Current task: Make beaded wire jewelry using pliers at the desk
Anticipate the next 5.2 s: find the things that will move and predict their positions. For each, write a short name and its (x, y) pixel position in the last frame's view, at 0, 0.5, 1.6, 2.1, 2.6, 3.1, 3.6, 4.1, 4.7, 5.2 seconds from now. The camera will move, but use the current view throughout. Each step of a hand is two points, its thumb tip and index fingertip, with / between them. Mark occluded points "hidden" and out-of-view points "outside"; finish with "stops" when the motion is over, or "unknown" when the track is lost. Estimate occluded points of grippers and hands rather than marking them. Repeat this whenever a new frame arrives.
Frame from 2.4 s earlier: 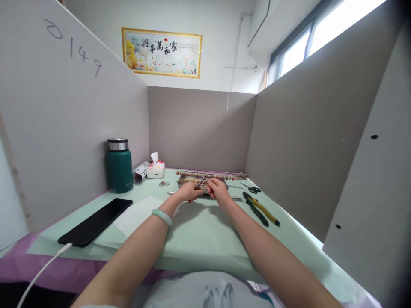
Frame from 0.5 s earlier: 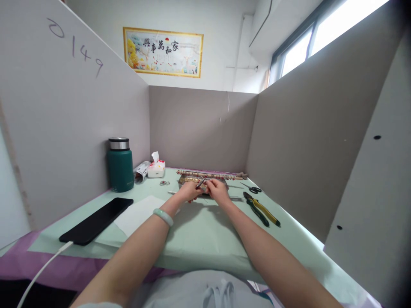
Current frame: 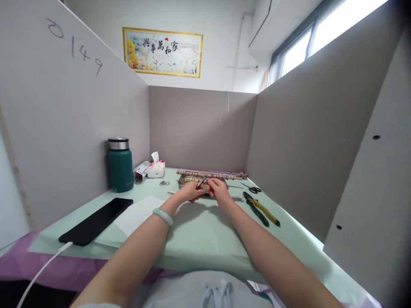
small black-handled pliers: (198, 187) (198, 189) (198, 188) (199, 188) (199, 189) (191, 178) (198, 182) (198, 184) (194, 179) (200, 181)
left hand: (206, 192)/(201, 196) (204, 193)/(201, 196) (206, 192)/(201, 197) (205, 194)/(200, 198) (203, 193)/(198, 194) (201, 177)/(199, 180) (203, 176)/(207, 181) (201, 177)/(204, 185) (200, 172)/(202, 176) (205, 174)/(207, 174)
right hand: (208, 180)/(207, 184) (208, 182)/(207, 187) (207, 182)/(207, 186) (207, 182)/(207, 186) (208, 183)/(208, 187) (207, 183)/(206, 188) (205, 188)/(201, 190) (204, 191)/(200, 194) (205, 184)/(202, 184) (198, 189)/(199, 187)

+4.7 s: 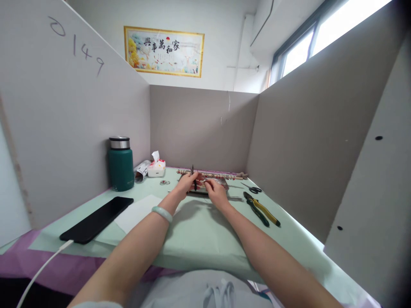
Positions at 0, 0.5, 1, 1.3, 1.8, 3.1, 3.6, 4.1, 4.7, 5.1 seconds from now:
small black-handled pliers: (194, 179) (200, 180) (198, 191) (201, 194) (200, 198) (205, 201) stops
left hand: (200, 171)/(202, 175) (205, 174)/(207, 173) (205, 175)/(209, 175) (198, 176)/(199, 173) (199, 180)/(199, 173) (204, 178)/(203, 183) (208, 183)/(206, 188) (208, 188)/(211, 185) (211, 183)/(209, 187) (200, 171)/(204, 176)
right hand: (205, 183)/(202, 183) (199, 188)/(199, 186) (201, 189)/(199, 192) (203, 194)/(198, 191) (197, 193)/(201, 196) (205, 189)/(210, 196) (207, 181)/(206, 184) unknown

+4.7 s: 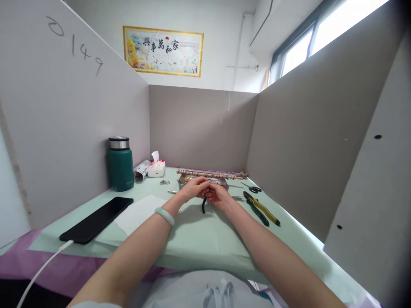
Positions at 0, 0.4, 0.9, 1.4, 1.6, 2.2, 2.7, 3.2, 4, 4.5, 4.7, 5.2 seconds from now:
left hand: (211, 183)/(209, 187) (200, 171)/(204, 176) (199, 171)/(206, 178) (201, 172)/(211, 182) (202, 173)/(210, 183) (205, 176)/(206, 181) (212, 181)/(208, 187) (208, 179)/(207, 184) (209, 182)/(207, 183) (206, 180)/(204, 179) (206, 177)/(205, 179) (205, 176)/(207, 180)
right hand: (205, 185)/(206, 187) (208, 180)/(207, 182) (211, 177)/(210, 180) (215, 174)/(212, 185) (214, 175)/(212, 185) (208, 178)/(206, 184) (209, 182)/(208, 187) (208, 181)/(206, 187) (206, 181)/(204, 184) (206, 180)/(205, 181) (207, 179)/(208, 182) (210, 177)/(210, 182)

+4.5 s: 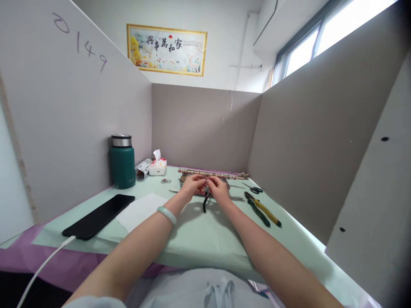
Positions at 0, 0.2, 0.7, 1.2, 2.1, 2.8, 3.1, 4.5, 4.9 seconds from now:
left hand: (207, 180)/(205, 178) (207, 177)/(207, 178) (206, 176)/(208, 179) (206, 176)/(209, 183) (208, 175)/(210, 183) (209, 178)/(208, 186) (209, 178)/(207, 186) stops
right hand: (207, 180)/(206, 180) (209, 179)/(209, 182) (211, 176)/(211, 181) (213, 177)/(210, 182) (212, 176)/(210, 184) (211, 177)/(212, 190) (211, 178)/(213, 191) (207, 179)/(206, 179) (208, 179)/(208, 181)

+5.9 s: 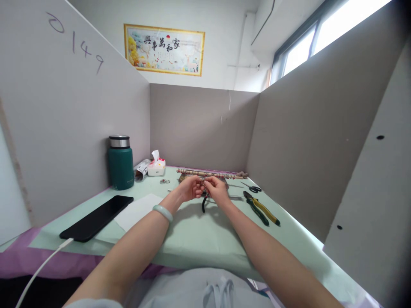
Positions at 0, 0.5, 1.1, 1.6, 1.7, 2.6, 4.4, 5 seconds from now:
small black-handled pliers: (205, 199) (205, 199) (205, 199) (205, 199) (205, 199) (207, 198) (201, 181) (213, 176)
right hand: (204, 181)/(204, 182) (204, 182)/(204, 182) (205, 183)/(204, 185) (206, 183)/(204, 185) (206, 183)/(204, 185) (209, 197)/(215, 199) (197, 186)/(196, 182) (209, 175)/(205, 175)

